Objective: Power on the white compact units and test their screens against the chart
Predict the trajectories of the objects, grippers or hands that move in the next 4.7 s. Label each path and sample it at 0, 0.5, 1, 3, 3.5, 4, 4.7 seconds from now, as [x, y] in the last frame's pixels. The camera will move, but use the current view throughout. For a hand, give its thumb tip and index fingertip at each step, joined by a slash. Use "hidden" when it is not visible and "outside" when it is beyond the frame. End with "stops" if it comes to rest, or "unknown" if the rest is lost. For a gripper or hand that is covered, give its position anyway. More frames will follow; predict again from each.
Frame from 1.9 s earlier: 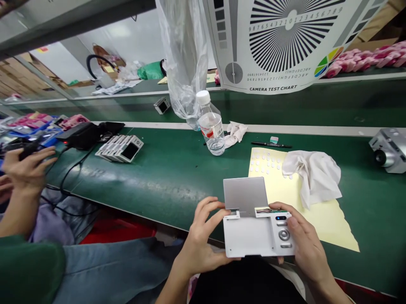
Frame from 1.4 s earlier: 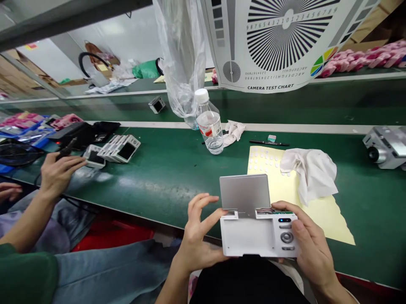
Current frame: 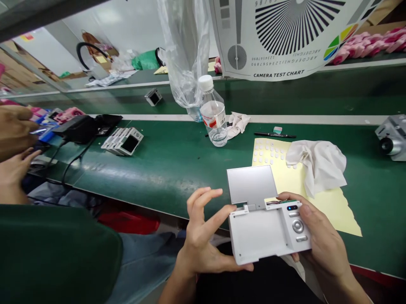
white compact camera with flip screen: [269, 231] [269, 226] [265, 223] [246, 219] [255, 227] [267, 225] hidden
left hand: [258, 266]/[235, 210] [246, 236]/[234, 203] [254, 247]/[236, 206] [204, 209]/[218, 178] [216, 253]/[259, 222] [274, 262]/[242, 190] unknown
right hand: [296, 199]/[276, 198] [302, 207]/[282, 200] [276, 212]/[275, 191] unknown

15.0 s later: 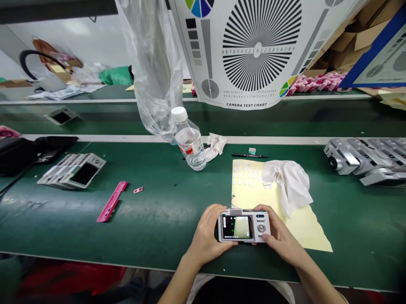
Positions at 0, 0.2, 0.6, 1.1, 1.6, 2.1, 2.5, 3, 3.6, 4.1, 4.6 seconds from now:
white compact camera with flip screen: [244, 226] [242, 227] [242, 227] [242, 227] [242, 227] [246, 204] [242, 201] [243, 204] stops
left hand: [237, 240]/[227, 211] [236, 239]/[226, 211] [238, 242]/[228, 211] [238, 242]/[228, 212] [239, 240]/[227, 212] [241, 221]/[231, 191] [237, 213]/[230, 189] [238, 212]/[232, 191] [238, 214]/[230, 191] [239, 216]/[232, 191] [239, 216]/[234, 191]
right hand: [257, 235]/[253, 212] [256, 234]/[251, 211] [255, 234]/[251, 211] [256, 235]/[250, 212] [256, 222]/[251, 211] [259, 214]/[259, 191] [256, 204]/[249, 188] [253, 213]/[250, 190] [258, 200]/[248, 187] stops

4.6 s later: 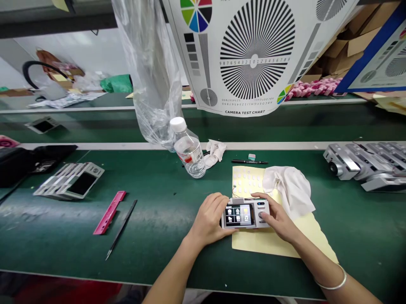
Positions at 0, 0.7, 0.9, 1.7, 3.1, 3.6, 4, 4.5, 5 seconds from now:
white compact camera with flip screen: [246, 214] [245, 213] [244, 213] [245, 213] [246, 213] [247, 215] [248, 215] [248, 215] [261, 237]
left hand: [241, 226]/[235, 200] [241, 225]/[232, 201] [241, 224]/[232, 200] [241, 224]/[233, 200] [242, 225]/[234, 201] [242, 227]/[235, 201] [243, 227]/[236, 201] [245, 230]/[234, 200] [264, 275]/[236, 209]
right hand: [257, 211]/[250, 197] [261, 216]/[249, 194] [259, 218]/[250, 194] [256, 212]/[251, 195] [259, 210]/[252, 197] [266, 200]/[252, 201] [265, 200]/[252, 201] [265, 199]/[256, 200] [293, 208]/[272, 208]

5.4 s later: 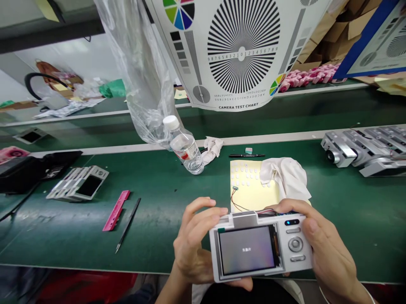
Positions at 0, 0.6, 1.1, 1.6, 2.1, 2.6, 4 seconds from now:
white compact camera with flip screen: [260, 246] [283, 208] [252, 186] [264, 197] [264, 200] [269, 203] [247, 172]
left hand: [257, 292]/[219, 218] [264, 244]/[214, 167] [248, 224]/[202, 155] [254, 234]/[203, 167] [247, 231]/[204, 164] [249, 238]/[207, 165] unknown

